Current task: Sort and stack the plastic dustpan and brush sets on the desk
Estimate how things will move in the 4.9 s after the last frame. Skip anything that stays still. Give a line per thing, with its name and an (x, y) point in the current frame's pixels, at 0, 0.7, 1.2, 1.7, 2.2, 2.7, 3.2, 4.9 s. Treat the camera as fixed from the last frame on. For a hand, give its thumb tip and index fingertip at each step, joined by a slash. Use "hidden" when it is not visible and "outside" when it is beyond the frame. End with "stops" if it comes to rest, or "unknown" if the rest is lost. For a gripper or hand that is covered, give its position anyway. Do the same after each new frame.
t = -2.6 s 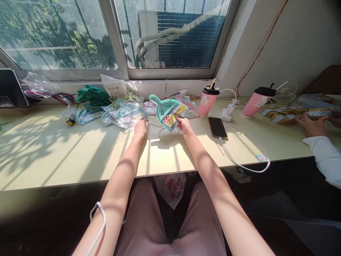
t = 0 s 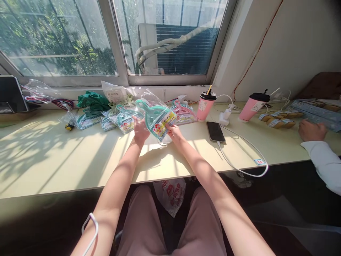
teal dustpan: (158, 119) (163, 112) (150, 121) (165, 112) (166, 112) (164, 113) hidden (166, 115)
teal hand brush: (157, 117) (162, 110) (148, 119) (164, 110) (165, 110) (163, 110) hidden (165, 113)
colorful label card: (164, 123) (169, 119) (158, 130) (170, 120) (169, 122) (167, 120) hidden (168, 123)
clear plastic bag: (145, 107) (152, 114) (150, 117) (166, 114) (167, 114) (165, 114) hidden (166, 118)
right hand: (163, 122)/(166, 121) (168, 119)/(169, 116) (156, 127)/(157, 126) (173, 116)/(169, 114) (177, 116)/(174, 117) (171, 116)/(171, 115) unknown

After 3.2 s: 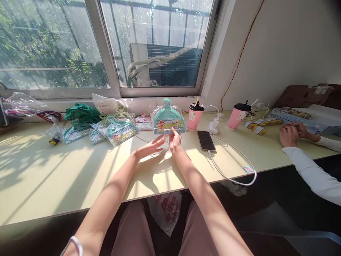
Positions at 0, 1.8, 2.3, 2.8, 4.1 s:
left hand: (157, 141)/(164, 134) (156, 138)/(152, 135) (158, 139)/(153, 135) (152, 135)/(151, 134) (153, 138)/(149, 134)

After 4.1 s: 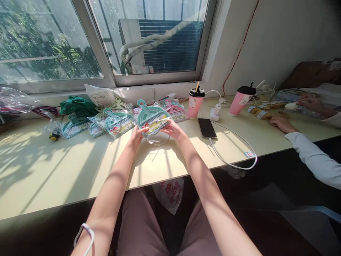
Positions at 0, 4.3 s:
teal dustpan: (152, 118) (178, 118)
teal hand brush: (151, 116) (178, 117)
teal dustpan: (119, 122) (128, 109)
teal hand brush: (118, 121) (127, 106)
colorful label card: (156, 126) (181, 123)
colorful label card: (123, 128) (133, 116)
clear plastic bag: (153, 121) (179, 120)
clear plastic bag: (120, 124) (129, 110)
left hand: (152, 129)/(148, 125) (128, 117)/(125, 115)
right hand: (163, 118)/(162, 121) (159, 127)/(150, 118)

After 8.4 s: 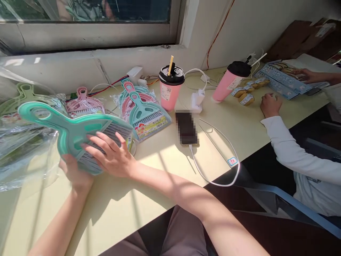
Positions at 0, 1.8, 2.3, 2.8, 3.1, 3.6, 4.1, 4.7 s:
teal dustpan: (91, 140) hidden hidden (90, 152) (99, 147) (103, 144) (101, 145) (80, 134)
teal hand brush: (88, 134) (143, 131) (141, 134) (83, 147) (94, 141) (99, 136) (98, 140) (78, 132)
right hand: (101, 158)/(78, 150) (150, 134)/(144, 131) (146, 131)/(152, 126) (78, 136)/(88, 132) (97, 136)/(98, 134) (107, 127)/(112, 124) unknown

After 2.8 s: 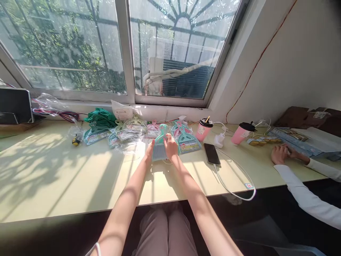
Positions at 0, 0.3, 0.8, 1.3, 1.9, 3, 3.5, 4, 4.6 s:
teal dustpan: (160, 147) (164, 147) (166, 145) (167, 145) (157, 138) (166, 141) (164, 138) (165, 138) (160, 146)
teal hand brush: (160, 143) (163, 143) (166, 141) (167, 142) (157, 137) (165, 139) (163, 136) (164, 136) (159, 145)
colorful label card: (172, 156) (172, 156) (172, 156) (172, 156) (172, 156) (169, 146) (167, 144) (168, 143) (165, 148)
left hand: (159, 139)/(161, 142) (162, 143)/(161, 142) (165, 143)/(163, 140) (164, 143)/(163, 140) (153, 137)/(151, 138) (164, 142)/(161, 136) (162, 142)/(158, 134) (151, 135)/(152, 134) (141, 139)/(143, 139)
right hand: (163, 137)/(164, 137) (166, 141)/(164, 140) (172, 138)/(172, 138) unknown

